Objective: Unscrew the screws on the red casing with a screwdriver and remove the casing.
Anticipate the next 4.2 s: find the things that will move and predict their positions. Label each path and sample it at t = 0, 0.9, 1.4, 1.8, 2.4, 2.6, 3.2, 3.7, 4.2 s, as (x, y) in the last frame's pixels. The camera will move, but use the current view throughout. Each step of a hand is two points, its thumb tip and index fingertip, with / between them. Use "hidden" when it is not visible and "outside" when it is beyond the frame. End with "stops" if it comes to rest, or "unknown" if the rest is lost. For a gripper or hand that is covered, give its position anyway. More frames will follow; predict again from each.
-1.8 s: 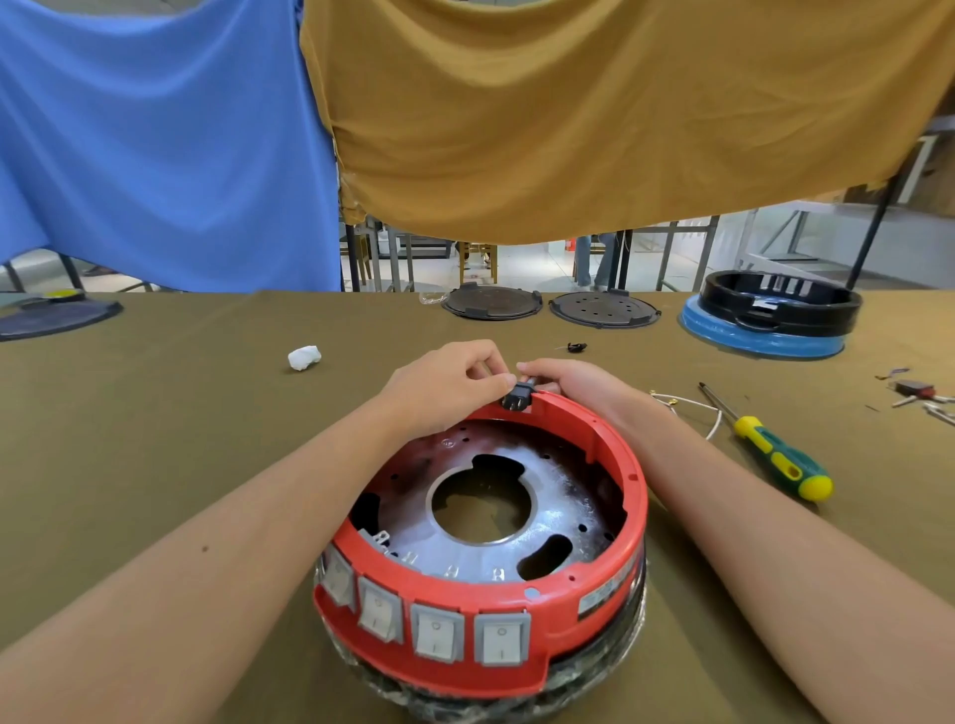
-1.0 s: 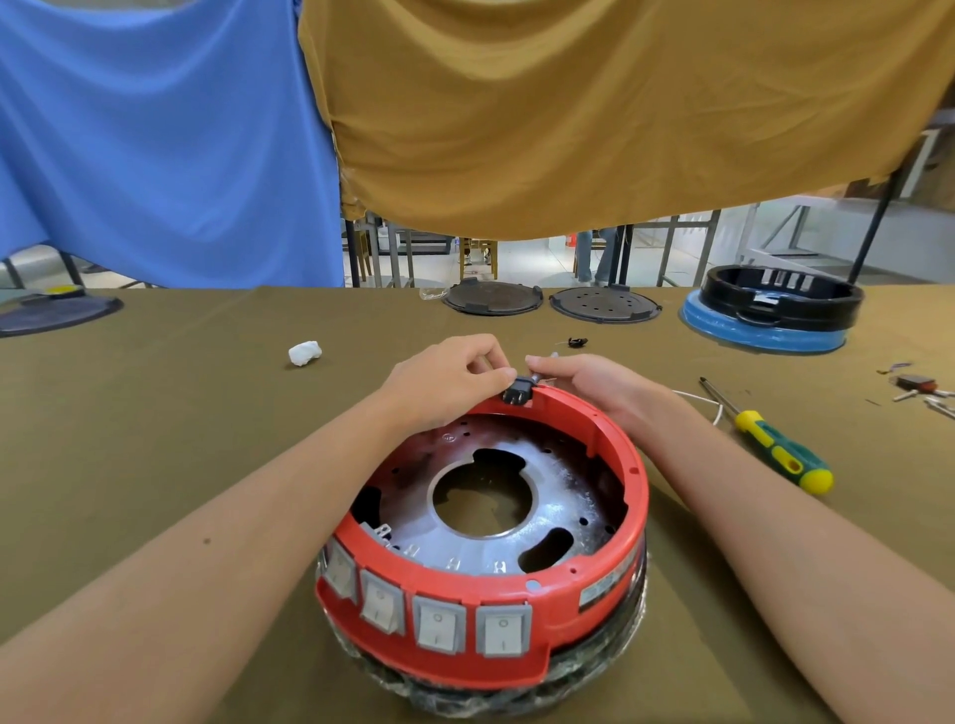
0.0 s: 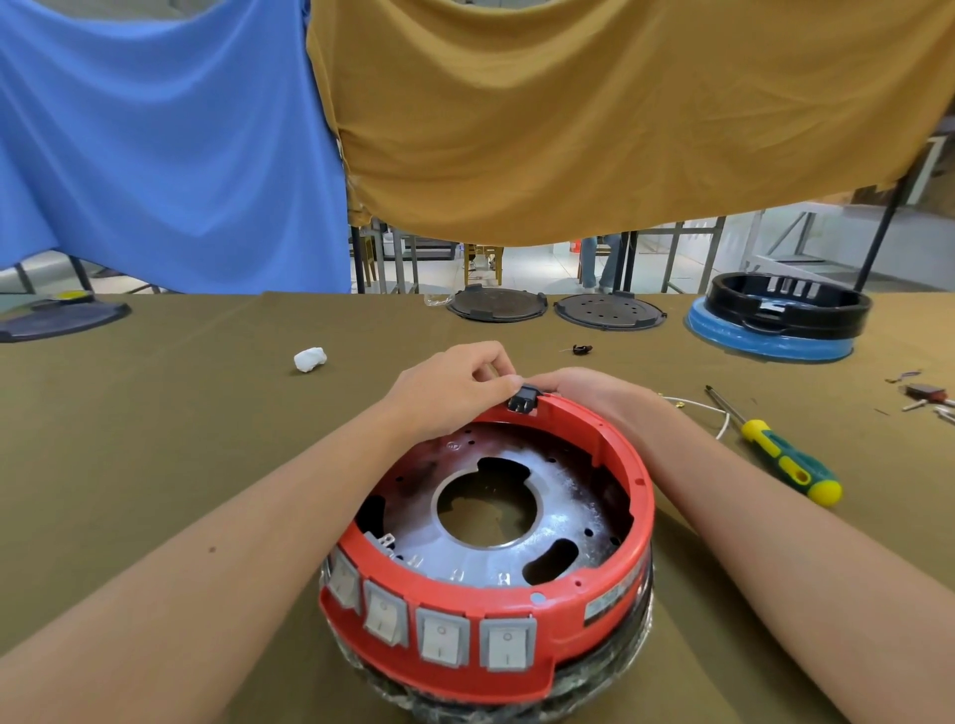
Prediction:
round red casing on metal base: (488, 543) (483, 542) (486, 537) (487, 537) (486, 514) (487, 518) (482, 482) (482, 457) (476, 456)
black power socket: (524, 399) (524, 395) (514, 384) (544, 292) (651, 415) stops
slim gray metal prying tool: hidden hidden (523, 343) (555, 268) (652, 337) (654, 332) (685, 414) (623, 470) (622, 471)
left hand: (521, 372)/(513, 387) (531, 382)/(524, 382) (524, 407)/(506, 373) (486, 392)/(491, 388) (482, 389)/(481, 382) (482, 380)/(475, 363) (461, 556)/(463, 521) (524, 534)/(506, 493) (535, 529)/(497, 499)
right hand: (521, 383)/(516, 396) (512, 370)/(497, 395) (500, 406)/(516, 361) (520, 307)/(547, 294) (620, 342)/(627, 326) (642, 325)/(628, 332) (649, 400)/(609, 416) (616, 440)/(585, 464) (610, 447)/(578, 469)

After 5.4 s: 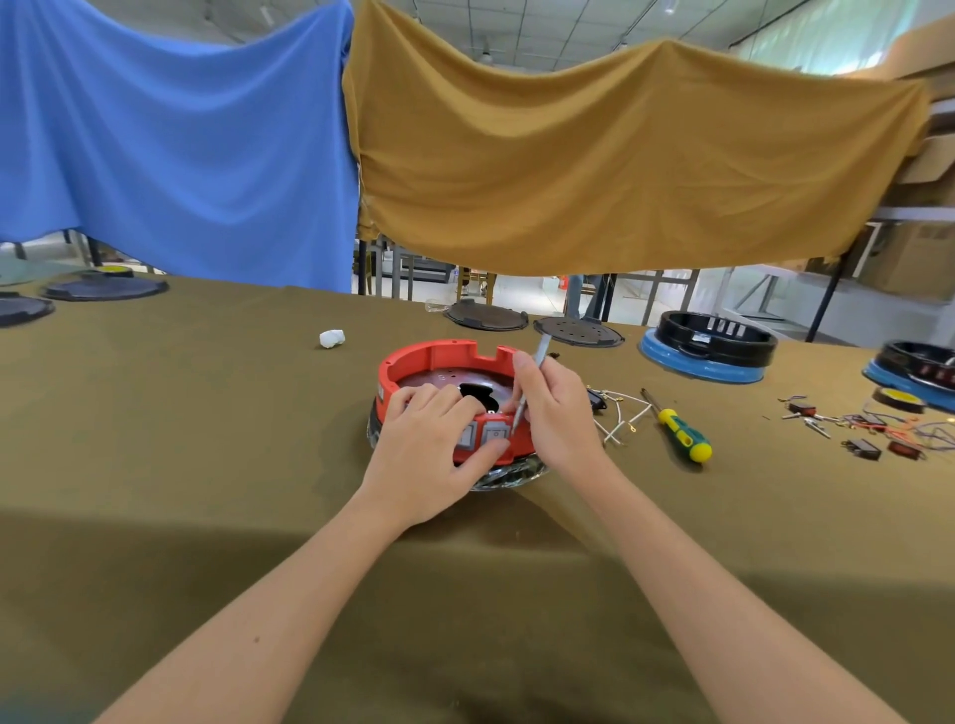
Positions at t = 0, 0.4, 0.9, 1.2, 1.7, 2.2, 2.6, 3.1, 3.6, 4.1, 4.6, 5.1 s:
slim gray metal prying tool: (530, 382) (531, 382) (536, 379) (547, 386) (532, 383) (522, 376) (496, 385) (485, 384) (472, 374) (539, 376) (521, 381) (505, 371)
left hand: (501, 435)/(480, 418) (501, 434)/(478, 418) (500, 435)/(477, 420) (500, 436)/(476, 421) (499, 435)/(473, 420) (498, 437)/(473, 421) (498, 433)/(471, 423) (498, 432)/(470, 425) (503, 433)/(481, 416) (473, 433)/(472, 423) stops
right hand: (519, 354)/(511, 395) (526, 353)/(513, 397) (531, 353)/(517, 394) (541, 356)/(520, 393) (530, 351)/(510, 398) (519, 340)/(504, 391) (484, 362)/(484, 402) (469, 362)/(477, 397) (448, 355)/(471, 397) (518, 368)/(519, 394) (498, 368)/(503, 398) (482, 361)/(483, 388)

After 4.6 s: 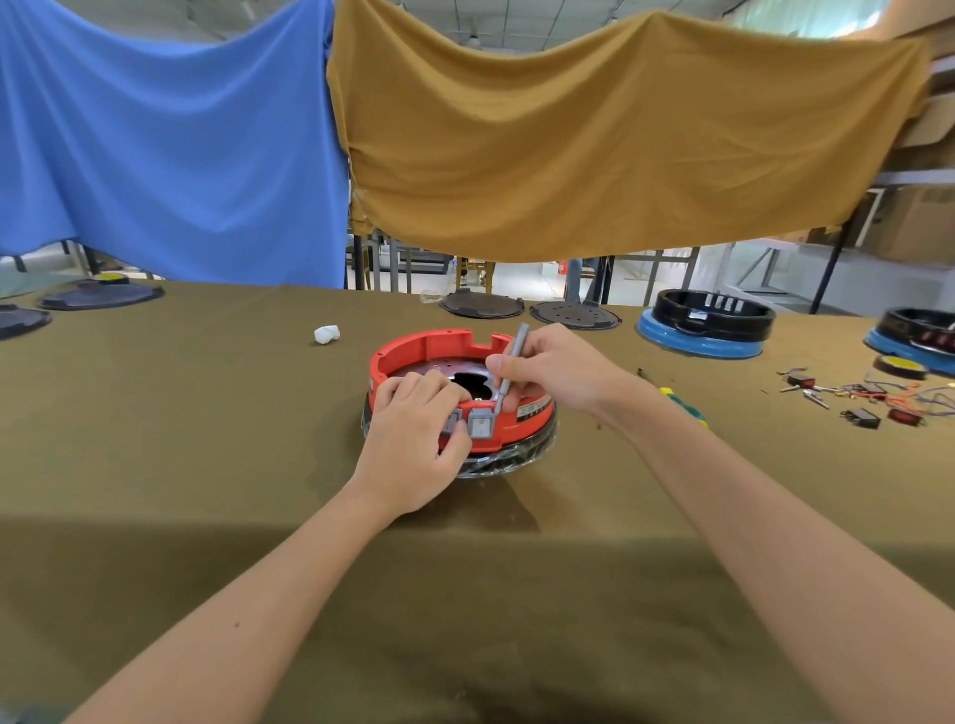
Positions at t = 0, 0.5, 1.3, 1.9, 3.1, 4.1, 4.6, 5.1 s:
round red casing on metal base: (460, 399) (458, 399) (460, 399) (462, 400) (459, 400) (458, 399) (400, 399) (395, 404)
slim gray metal prying tool: (510, 366) (492, 357) (470, 363) (520, 370) (504, 363) (486, 353) (522, 415) (497, 433)
left hand: (463, 421)/(466, 408) (466, 427)/(462, 412) (470, 432)/(459, 415) (470, 433)/(465, 411) (469, 431)/(463, 410) (462, 424)/(461, 413) (461, 390)/(437, 406) (481, 392)/(461, 402)
right hand: (487, 355)/(493, 384) (469, 348)/(472, 375) (447, 353)/(472, 391) (499, 360)/(502, 386) (485, 340)/(490, 380) (462, 337)/(472, 379) (530, 422)/(527, 414) (507, 430)/(499, 436)

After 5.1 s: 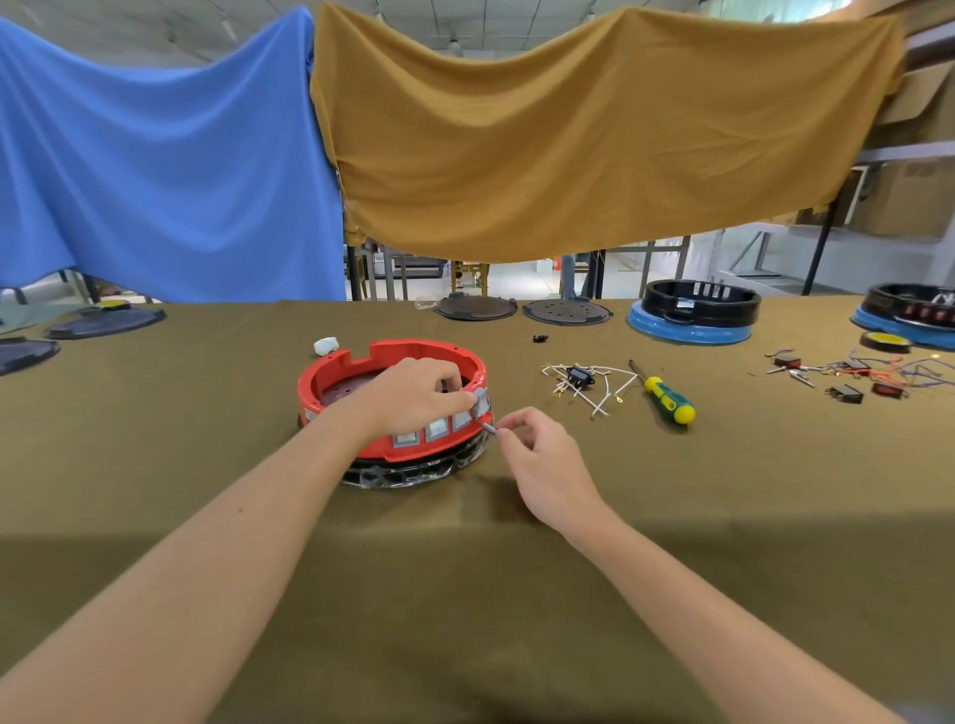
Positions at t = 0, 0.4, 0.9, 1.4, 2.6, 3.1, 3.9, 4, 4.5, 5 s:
slim gray metal prying tool: (492, 430) (479, 429) (472, 420) hidden hidden hidden (487, 423) (483, 422) hidden hidden
right hand: (502, 426)/(494, 433) (485, 425)/(482, 431) (476, 427)/(474, 425) (471, 427)/(468, 423) (470, 426)/(472, 422) (477, 424)/(479, 429) (479, 417)/(484, 425) (477, 419)/(484, 430) (461, 436)/(472, 418) (454, 437)/(471, 420)

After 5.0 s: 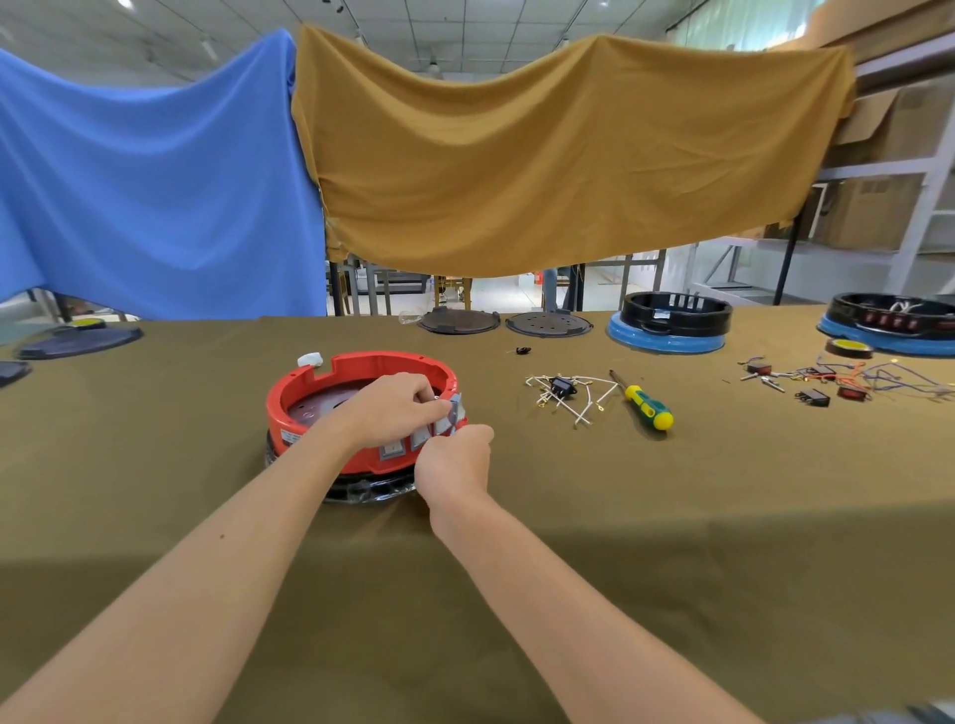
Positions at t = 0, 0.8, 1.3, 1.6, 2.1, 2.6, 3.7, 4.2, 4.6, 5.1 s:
round red casing on metal base: (364, 422) (355, 423) (357, 423) (357, 423) (360, 424) (361, 425) (365, 423) (374, 418) (437, 400) (433, 403)
slim gray metal prying tool: hidden (459, 427) hidden hidden hidden hidden (606, 390) (570, 389) (570, 382) (479, 355)
gray rocker switch: (458, 408) (458, 408) (452, 405) (452, 399) (454, 400) (455, 408) (545, 406) stops
left hand: (447, 399)/(432, 413) (438, 402)/(423, 414) (446, 403)/(427, 415) (448, 404)/(429, 416) (455, 404)/(433, 420) (446, 404)/(432, 421) (440, 419)/(420, 429) (449, 401)/(437, 398) (448, 414)/(455, 394) (453, 423)/(433, 403)
right hand: (440, 448)/(456, 431) (463, 430)/(456, 426) (439, 430)/(449, 428) (449, 422)/(454, 412) (434, 428)/(439, 415) (465, 434)/(461, 417) (586, 383)/(591, 368) (562, 410)/(568, 384) (569, 377)/(565, 375) (476, 352)/(481, 351)

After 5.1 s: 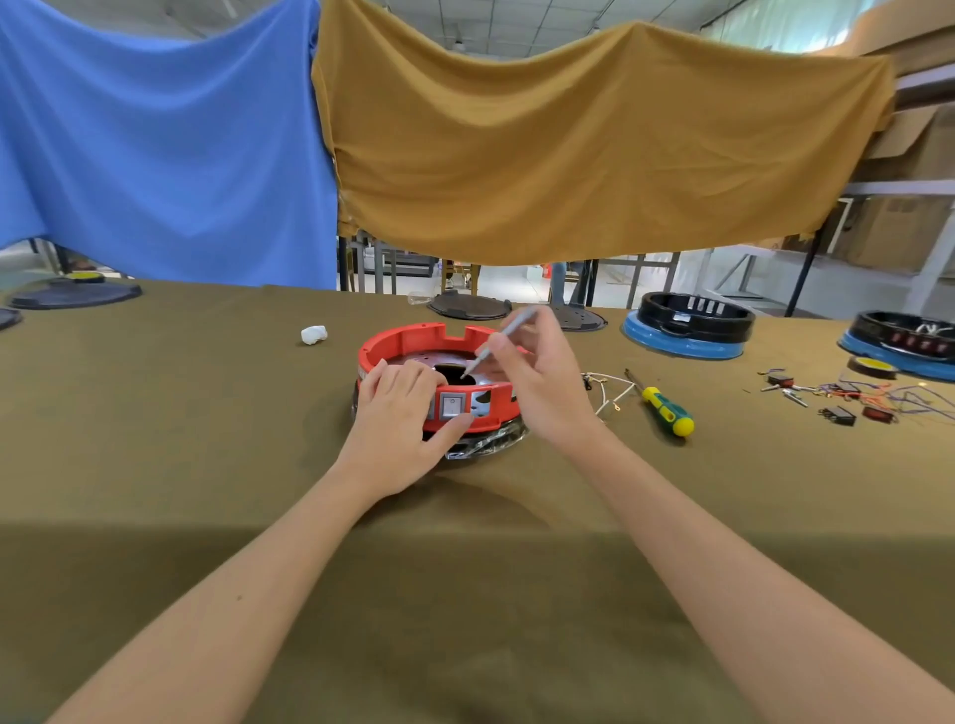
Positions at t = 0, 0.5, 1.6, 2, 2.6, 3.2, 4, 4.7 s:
slim gray metal prying tool: (500, 340) (486, 345) (473, 343) (471, 344) (470, 349) (465, 352) (441, 349) (437, 354)
right hand: (496, 337)/(503, 336) (477, 343)/(485, 342) (465, 338)/(471, 340) (460, 339)/(467, 344) (456, 345)/(464, 350) (451, 341)/(463, 348) (428, 341)/(444, 351) (424, 349)/(441, 358)

